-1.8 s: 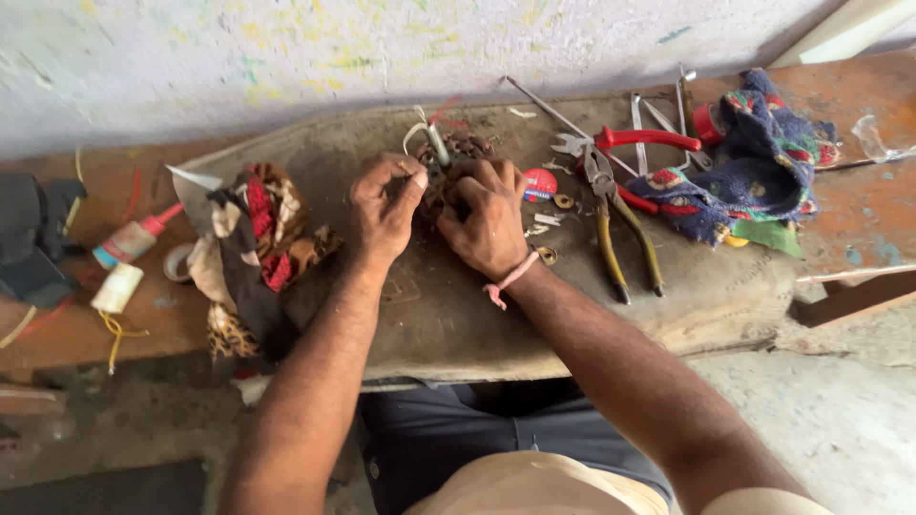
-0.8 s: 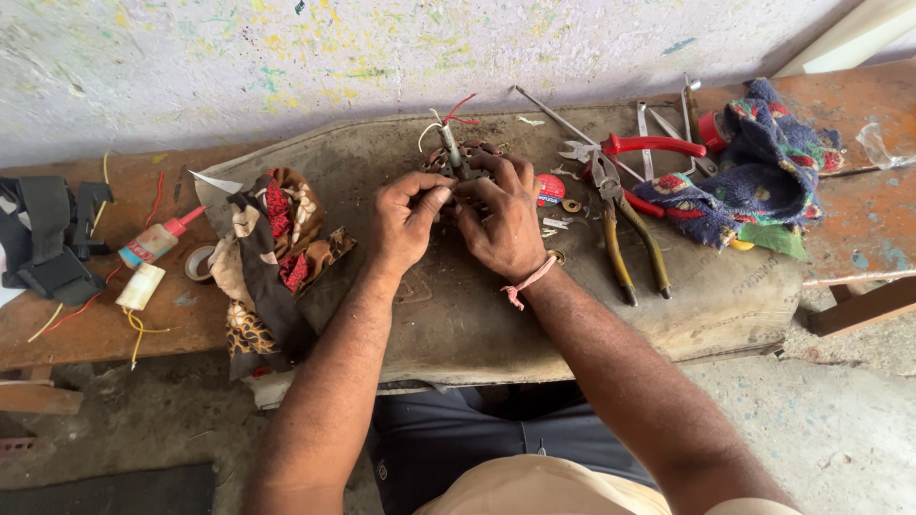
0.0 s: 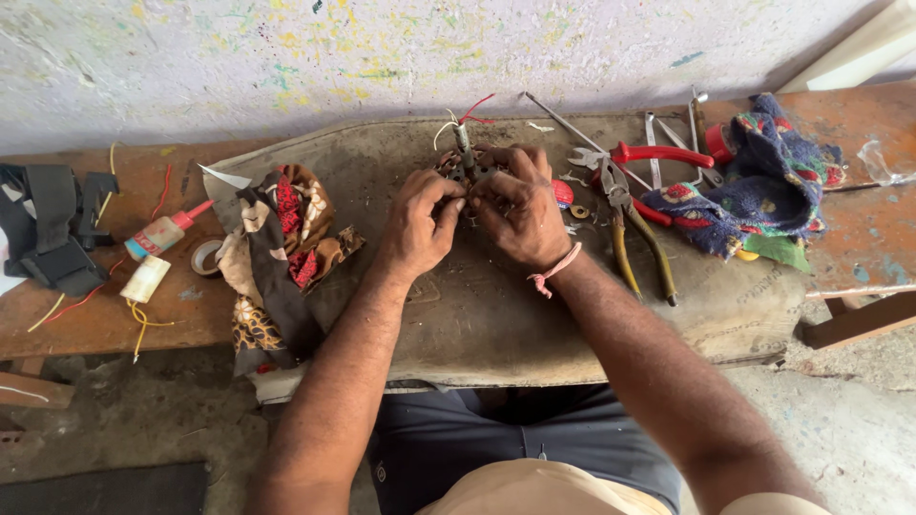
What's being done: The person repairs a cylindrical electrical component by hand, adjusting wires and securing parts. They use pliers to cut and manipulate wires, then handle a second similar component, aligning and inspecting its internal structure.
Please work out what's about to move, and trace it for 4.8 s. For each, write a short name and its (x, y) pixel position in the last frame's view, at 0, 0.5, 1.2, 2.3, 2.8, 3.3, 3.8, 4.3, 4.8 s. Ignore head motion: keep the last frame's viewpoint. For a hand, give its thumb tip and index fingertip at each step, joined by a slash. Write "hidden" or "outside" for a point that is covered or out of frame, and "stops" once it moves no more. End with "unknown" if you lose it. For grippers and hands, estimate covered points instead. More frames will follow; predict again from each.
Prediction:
left hand: (458, 200)/(457, 195) (460, 194)/(456, 187) (461, 193)/(461, 187) (464, 192)/(465, 184) stops
right hand: (479, 205)/(478, 194) (481, 199)/(477, 181) (479, 197)/(477, 185) (479, 193)/(481, 182) (482, 194)/(483, 183) (483, 186)/(484, 179) (486, 192)/(491, 184) stops

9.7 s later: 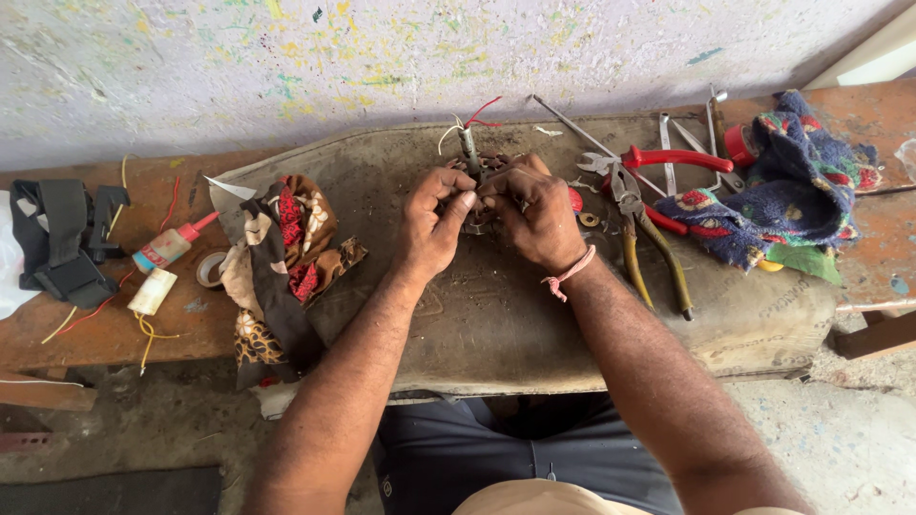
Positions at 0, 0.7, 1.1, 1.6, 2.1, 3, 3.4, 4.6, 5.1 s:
left hand: (470, 195)/(469, 188) (464, 189)/(464, 179) (463, 193)/(458, 170) (463, 196)/(460, 169) (464, 191)/(464, 174) (426, 209)/(435, 184) (455, 221)/(462, 192) (478, 212)/(473, 207) (479, 214)/(474, 209)
right hand: (489, 201)/(489, 196) (489, 197)/(489, 187) (491, 194)/(494, 188) (486, 198)/(498, 186) (485, 195)/(503, 185) (467, 218)/(479, 191) (469, 211)/(479, 185) (491, 200)/(496, 179) (490, 196)/(507, 186)

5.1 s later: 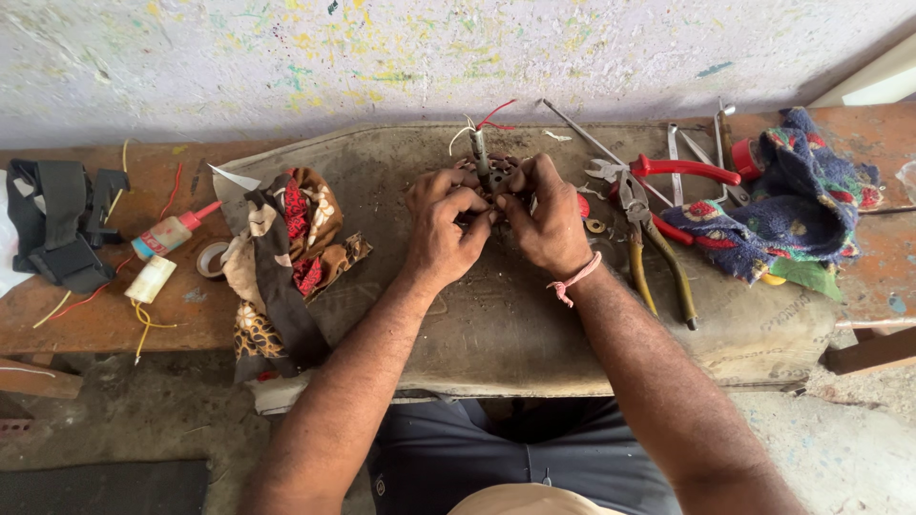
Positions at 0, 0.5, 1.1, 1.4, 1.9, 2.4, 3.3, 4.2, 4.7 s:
left hand: (490, 216)/(486, 211) (493, 205)/(489, 193) (443, 181)/(434, 155) (461, 199)/(471, 184) (475, 197)/(497, 190) (472, 192)/(482, 194) (470, 190)/(490, 189) (497, 195)/(471, 194) (497, 192)/(464, 190)
right hand: (504, 199)/(522, 189) (516, 186)/(535, 178) (546, 170)/(543, 152) (532, 177)/(531, 149) (530, 177)/(526, 153) stops

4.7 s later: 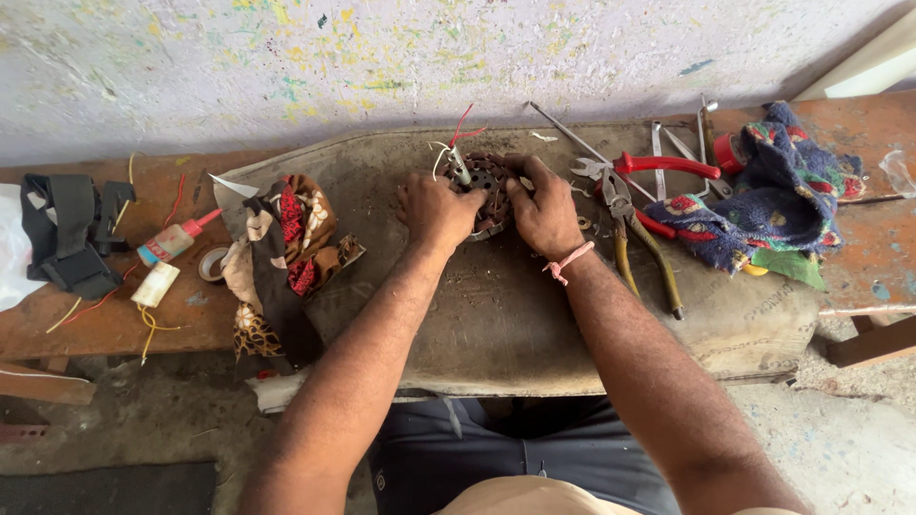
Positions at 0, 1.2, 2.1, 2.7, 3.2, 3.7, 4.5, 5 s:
left hand: (486, 195)/(455, 193) (475, 190)/(460, 196) (469, 190)/(458, 195) (480, 204)/(465, 193) (476, 189)/(437, 175) (466, 194)/(431, 161) (465, 184)/(419, 128) (459, 184)/(410, 134)
right hand: (513, 182)/(508, 158) (512, 181)/(507, 159) (513, 182)/(508, 159) (512, 182)/(507, 159) (512, 180)/(509, 158) (512, 180)/(509, 159) (511, 179)/(508, 158) (483, 225)/(477, 202)

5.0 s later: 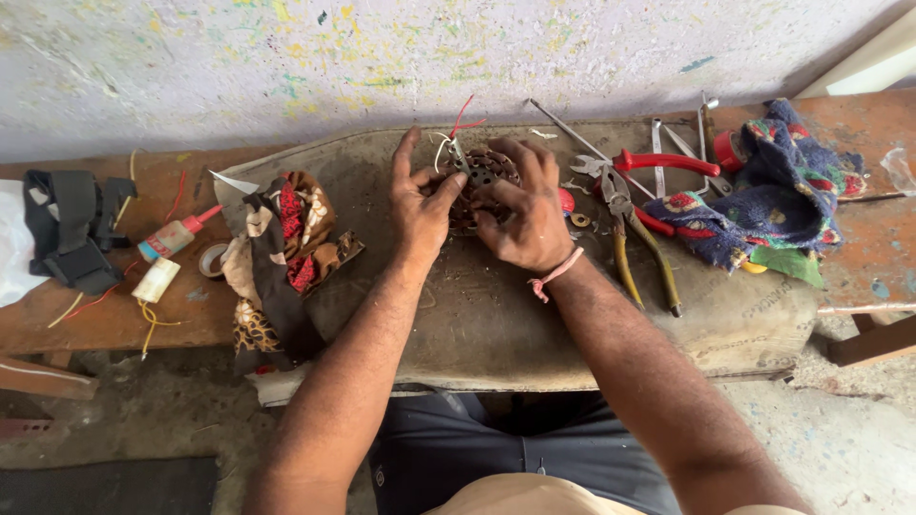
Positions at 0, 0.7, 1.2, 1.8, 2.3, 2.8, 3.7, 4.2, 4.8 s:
left hand: (462, 180)/(414, 129) (457, 181)/(425, 132) (463, 203)/(429, 134) (449, 199)/(418, 130) (415, 184)/(388, 135) (436, 182)/(419, 141) (488, 243)/(454, 157) (487, 243)/(460, 157) (494, 245)/(500, 227)
right hand: (485, 221)/(480, 198) (477, 211)/(472, 191) (489, 195)/(486, 183) (523, 186)/(522, 170) (555, 163)/(561, 158) (530, 220)/(527, 177) (525, 256)/(541, 204) (509, 267)/(505, 225) (517, 267)/(509, 232)

